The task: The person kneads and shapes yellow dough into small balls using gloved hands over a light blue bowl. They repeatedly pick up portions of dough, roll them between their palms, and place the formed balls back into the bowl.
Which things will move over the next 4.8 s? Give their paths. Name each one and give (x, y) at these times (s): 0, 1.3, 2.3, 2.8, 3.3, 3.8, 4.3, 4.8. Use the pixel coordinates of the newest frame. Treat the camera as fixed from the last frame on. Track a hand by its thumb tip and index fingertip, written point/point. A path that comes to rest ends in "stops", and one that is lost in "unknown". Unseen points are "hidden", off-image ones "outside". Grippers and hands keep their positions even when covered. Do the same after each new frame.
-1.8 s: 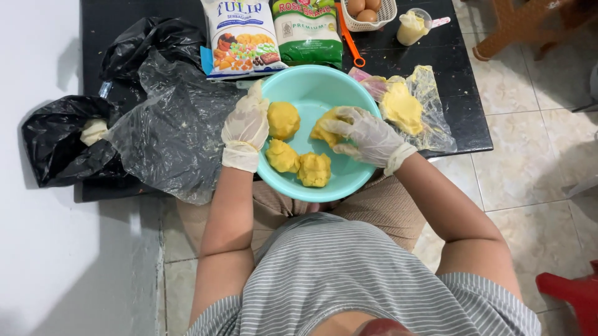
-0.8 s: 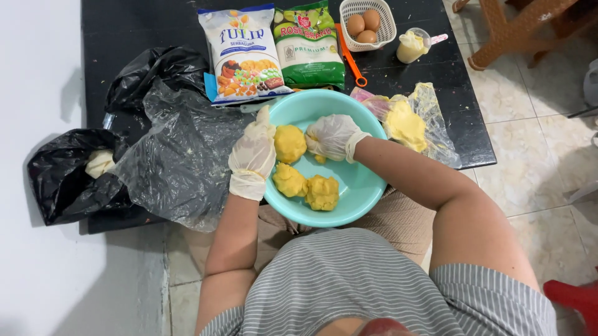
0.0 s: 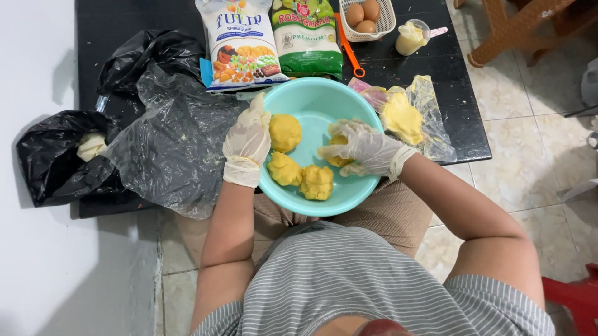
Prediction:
yellow dough lump: (338, 149) (319, 128) (333, 121) (339, 129) (343, 144) (325, 124) (329, 134) (319, 132)
left hand: (267, 115)/(259, 96) (267, 120)/(260, 100) (261, 120)/(254, 97) (256, 126)/(249, 101) (271, 163)/(250, 136) (268, 162)/(247, 135) (268, 161)/(245, 132) (281, 162)/(256, 116)
right hand: (337, 180)/(318, 152) (326, 143)/(315, 112) (333, 139)/(338, 108) (330, 135)/(347, 115) (337, 148)/(349, 125) (330, 149)/(337, 115) (334, 142)/(316, 110) (308, 139)/(307, 131)

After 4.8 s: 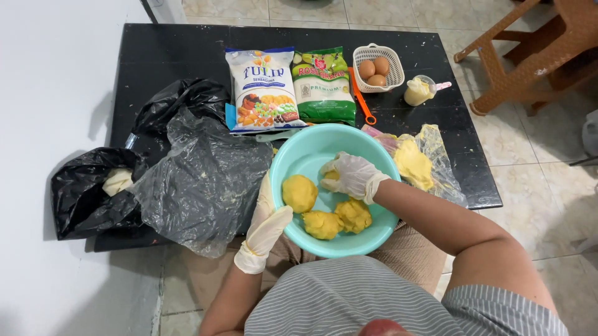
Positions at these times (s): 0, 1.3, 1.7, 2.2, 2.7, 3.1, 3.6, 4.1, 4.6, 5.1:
yellow dough lump: (334, 175) (328, 175) (340, 183) (331, 180) (327, 175) (336, 174) (338, 183) (330, 182) (328, 164) (345, 180)
right hand: (323, 182)/(322, 174) (329, 184)/(317, 173) (347, 201)/(336, 168) (328, 197)/(326, 178) (317, 183)/(322, 173) (337, 195)/(345, 177) (341, 206)/(320, 178) (321, 189)/(316, 175) (330, 173)/(316, 155) (348, 204)/(321, 172)

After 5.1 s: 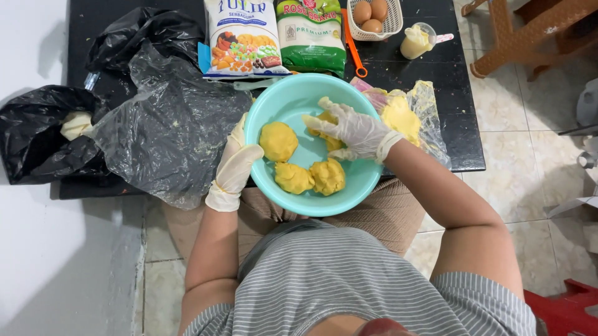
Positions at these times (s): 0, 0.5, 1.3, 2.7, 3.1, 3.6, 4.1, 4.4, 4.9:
yellow dough lump: (330, 131) (317, 127) (356, 119) (317, 76) (329, 91) (329, 108) (337, 80) (325, 89) (323, 104)
left hand: (273, 148)/(261, 98) (279, 142)/(265, 95) (347, 138)/(325, 79) (290, 53)/(297, 37) (307, 61)/(335, 63) (312, 66)/(324, 90) (325, 57)/(318, 43) (313, 40)/(307, 29) (316, 60)/(323, 74)
right hand: (331, 157)/(305, 121) (306, 138)/(310, 128) (374, 120)/(383, 101) (347, 83)/(347, 50) (320, 111)/(333, 56) (323, 105)/(317, 95) (374, 71)/(355, 49) (328, 91)/(336, 61) (344, 72)/(336, 65)

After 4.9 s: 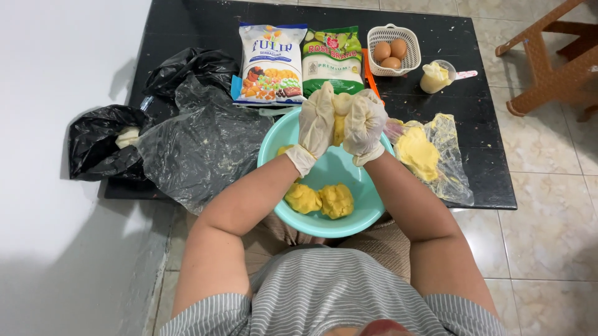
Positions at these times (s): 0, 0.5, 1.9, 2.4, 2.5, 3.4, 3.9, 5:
yellow dough lump: (339, 126) (343, 93) (337, 105) (340, 124) (340, 125) (334, 111) (338, 134) (350, 123)
left hand: (335, 87)/(342, 101) (323, 82)/(322, 68) (305, 79)/(315, 72) (325, 89)/(335, 101) (331, 89)/(342, 107) (324, 79)/(335, 87) (338, 92)/(329, 118) (314, 81)/(330, 68)
right hand: (357, 97)/(350, 90) (369, 89)/(368, 80) (316, 121)/(343, 74) (334, 114)/(333, 113) (333, 114)/(335, 111) (324, 122)/(340, 85) (356, 102)/(350, 111) (370, 85)/(351, 68)

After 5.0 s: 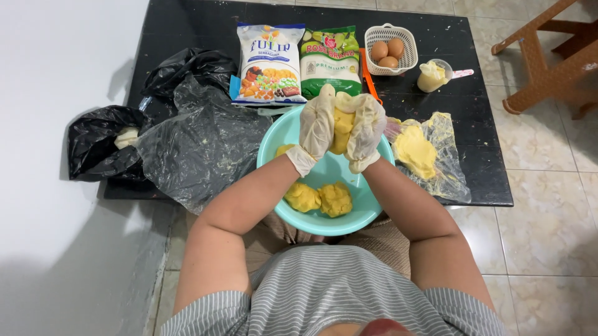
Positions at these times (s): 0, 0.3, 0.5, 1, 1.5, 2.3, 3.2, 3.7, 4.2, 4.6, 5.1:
yellow dough lump: (342, 129) (326, 108) (295, 86) (308, 86) (308, 93) (318, 92) (307, 76) (309, 87) (331, 110) (334, 114) (314, 96)
left hand: (306, 86)/(322, 73) (301, 75)/(318, 91) (263, 77)/(277, 63) (308, 78)/(301, 68) (308, 84)/(296, 78) (325, 84)/(311, 77) (293, 66)/(289, 71) (321, 82)/(295, 68) (337, 93)/(326, 73) (329, 91)/(330, 86) (290, 69)/(283, 64)
right hand: (360, 93)/(341, 75) (377, 87)/(348, 76) (319, 124)/(315, 126) (316, 147)/(319, 148) (346, 155)/(349, 157) (348, 172)/(343, 173) (323, 92)/(323, 74) (319, 100)/(330, 76) (319, 115)/(325, 83) (329, 102)/(335, 72) (337, 101)/(346, 58)

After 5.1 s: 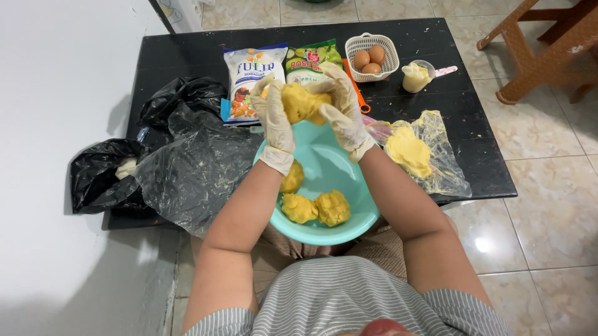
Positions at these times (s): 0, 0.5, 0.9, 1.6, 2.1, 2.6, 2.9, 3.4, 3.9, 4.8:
yellow dough lump: (304, 104) (319, 118) (316, 120) (312, 109) (320, 122) (321, 112) (326, 114) (333, 117) (317, 115) (323, 113)
left hand: (278, 82)/(272, 78) (303, 91)/(310, 101) (302, 97)/(303, 89) (303, 85)/(314, 79) (320, 90)/(327, 92) (307, 94)/(311, 82) (315, 92)/(308, 78) (334, 94)/(326, 73) (293, 95)/(312, 84) (298, 95)/(298, 82)
right hand: (324, 104)/(328, 65) (311, 112)/(309, 104) (316, 106)/(312, 105) (297, 124)/(316, 83) (324, 107)/(320, 89) (328, 92)/(319, 68) (307, 106)/(300, 95) (347, 93)/(330, 91) (303, 116)/(320, 84) (339, 99)/(334, 69)

